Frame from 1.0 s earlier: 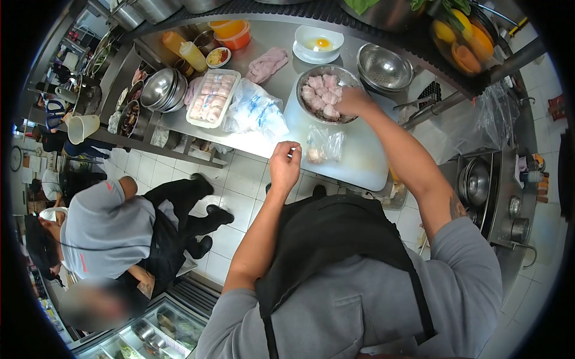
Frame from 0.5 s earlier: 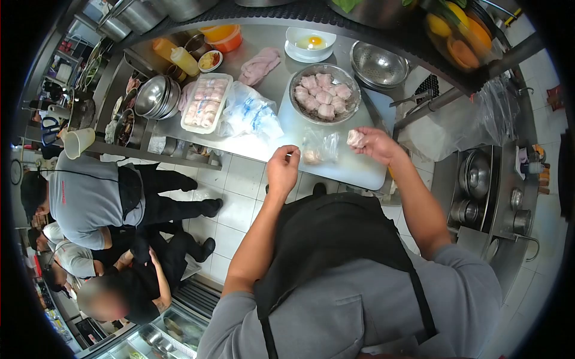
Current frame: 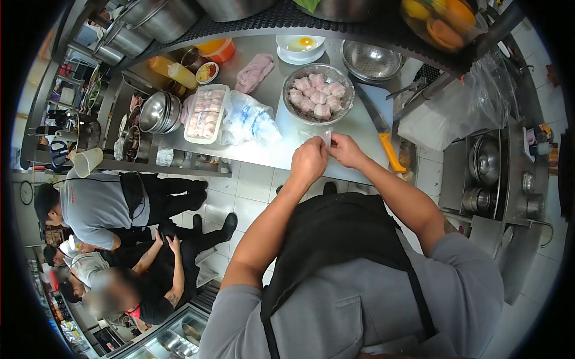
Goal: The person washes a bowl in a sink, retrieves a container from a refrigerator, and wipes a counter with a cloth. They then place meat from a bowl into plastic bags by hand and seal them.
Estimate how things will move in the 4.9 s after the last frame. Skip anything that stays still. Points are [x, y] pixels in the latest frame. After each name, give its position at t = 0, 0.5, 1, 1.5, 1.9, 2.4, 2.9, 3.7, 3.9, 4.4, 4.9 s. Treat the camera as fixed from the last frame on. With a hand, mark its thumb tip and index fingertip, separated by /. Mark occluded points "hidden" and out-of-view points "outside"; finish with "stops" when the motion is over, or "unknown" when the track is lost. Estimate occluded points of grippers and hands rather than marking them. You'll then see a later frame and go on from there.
small clear plastic bag: [322, 141] [315, 148] [312, 147] [321, 147] [321, 147] [321, 147] [321, 147] [323, 143] [314, 147] [322, 135] [311, 149]
raw pink meat piece: [331, 141] [313, 146] [309, 147] [308, 147] [308, 147] [308, 147] [309, 148] [311, 151] stops
raw pink meat piece: hidden hidden hidden hidden hidden [310, 99] [340, 125] [319, 137] [314, 139] [309, 140] [304, 142]
left hand: [324, 147]/[321, 146] [300, 139]/[298, 142] [297, 137]/[293, 138] [268, 170]/[267, 169] [244, 210]/[247, 210] [279, 139]/[281, 136] [331, 124]/[328, 120] [311, 143]/[307, 139] [297, 141]/[294, 141] [326, 140]/[317, 140] [296, 142]/[294, 139]
right hand: [323, 149]/[322, 142] [314, 149]/[316, 142] [322, 146]/[321, 144] [300, 105]/[299, 91] [296, 102]/[295, 89] [315, 103]/[301, 92] [343, 134]/[339, 117] [321, 144]/[317, 135] [319, 143]/[318, 134] [317, 142]/[313, 136] [315, 144]/[309, 140]

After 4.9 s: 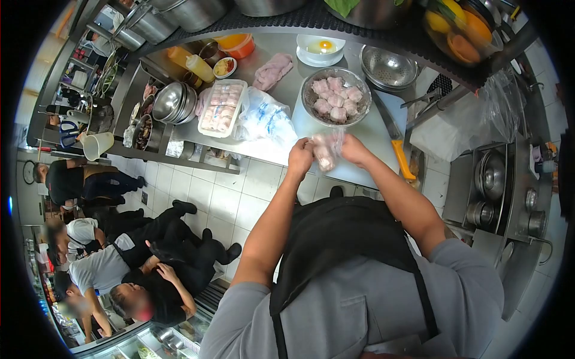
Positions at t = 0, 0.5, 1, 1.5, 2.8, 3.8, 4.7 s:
small clear plastic bag: [326, 151] [327, 148] [327, 148] [327, 148] [345, 155] [333, 153] [333, 153]
raw pink meat piece: hidden hidden hidden [335, 77] hidden [339, 164] [339, 164]
left hand: [311, 142]/[309, 140] [296, 158]/[290, 153] [263, 192]/[261, 189] [276, 178]/[275, 177] [350, 138]/[345, 144] [310, 165]/[301, 154] [309, 162]/[303, 153]
right hand: [330, 146]/[325, 142] [353, 129]/[350, 126] [325, 92]/[319, 79] [336, 86]/[337, 75] [341, 159]/[338, 151] [358, 98]/[352, 90] [357, 99]/[349, 88]

